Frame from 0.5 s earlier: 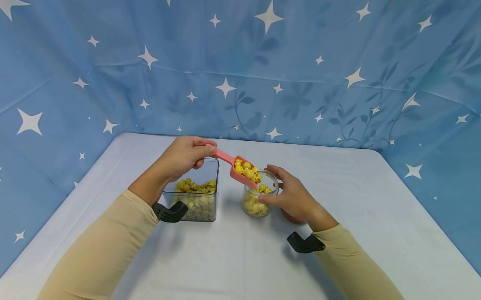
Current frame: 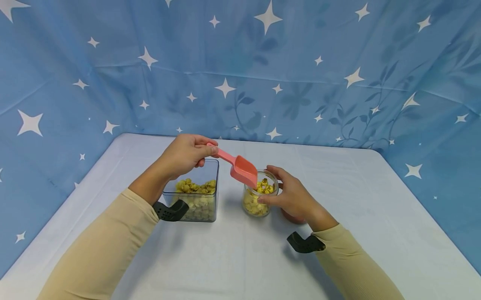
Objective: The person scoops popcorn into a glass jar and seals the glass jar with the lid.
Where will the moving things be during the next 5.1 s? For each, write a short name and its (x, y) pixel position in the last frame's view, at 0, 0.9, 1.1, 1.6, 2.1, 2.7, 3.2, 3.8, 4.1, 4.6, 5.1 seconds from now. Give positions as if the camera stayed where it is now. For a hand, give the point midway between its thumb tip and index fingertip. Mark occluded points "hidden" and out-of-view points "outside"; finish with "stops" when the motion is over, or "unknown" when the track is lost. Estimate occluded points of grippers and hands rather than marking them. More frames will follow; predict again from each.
pink plastic scoop: (238, 167) (216, 162) (204, 160) (180, 169) (178, 171) (186, 182) (187, 184) (190, 184) (192, 185) (194, 182) (191, 175)
left hand: (220, 148) (192, 143) (174, 141) (155, 144) (163, 145) (181, 162) (178, 169) (180, 170) (182, 170) (184, 167) (171, 161)
right hand: (265, 183) (258, 174) (246, 171) (215, 173) stops

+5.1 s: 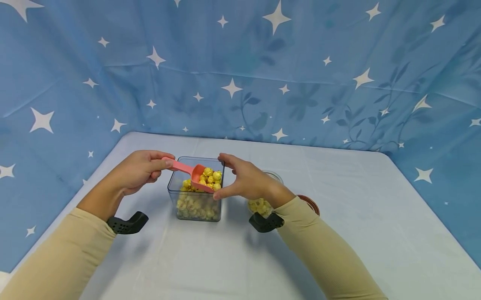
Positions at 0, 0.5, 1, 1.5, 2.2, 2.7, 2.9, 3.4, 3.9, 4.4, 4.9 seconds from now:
pink plastic scoop: (197, 175) (195, 168) (198, 168) (195, 168) (193, 175) (192, 173) (188, 167) (191, 158) (207, 157) (222, 158) (233, 163)
left hand: (177, 160) (174, 156) (175, 155) (172, 156) (171, 159) (169, 158) (164, 154) (166, 146) (182, 144) (196, 146) (208, 148)

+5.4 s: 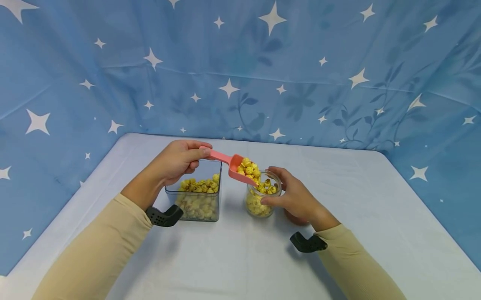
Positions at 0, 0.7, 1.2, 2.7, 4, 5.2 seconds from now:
pink plastic scoop: (237, 167) (240, 170) (239, 170) (206, 162) (191, 179) (195, 189)
left hand: (214, 148) (220, 151) (219, 150) (180, 143) (169, 161) (171, 161)

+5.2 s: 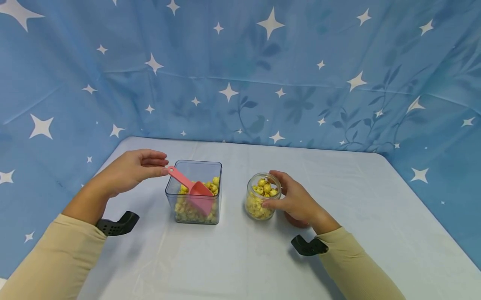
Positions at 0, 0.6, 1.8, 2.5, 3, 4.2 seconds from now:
round brown jar lid: (297, 221) (297, 221) (297, 221) (298, 211) (296, 209) (295, 184)
left hand: (171, 163) (201, 161) (269, 186) (269, 183) (270, 185) (267, 186)
right hand: (269, 187) (283, 187) (305, 204) (305, 212) (302, 209) (304, 180)

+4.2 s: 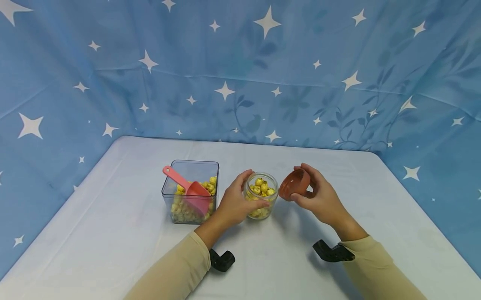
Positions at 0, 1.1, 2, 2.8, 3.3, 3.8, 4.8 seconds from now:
round brown jar lid: (295, 184) (265, 182) (261, 181) (264, 183) stops
right hand: (300, 179) (268, 177) (262, 176) (276, 185) (269, 188) stops

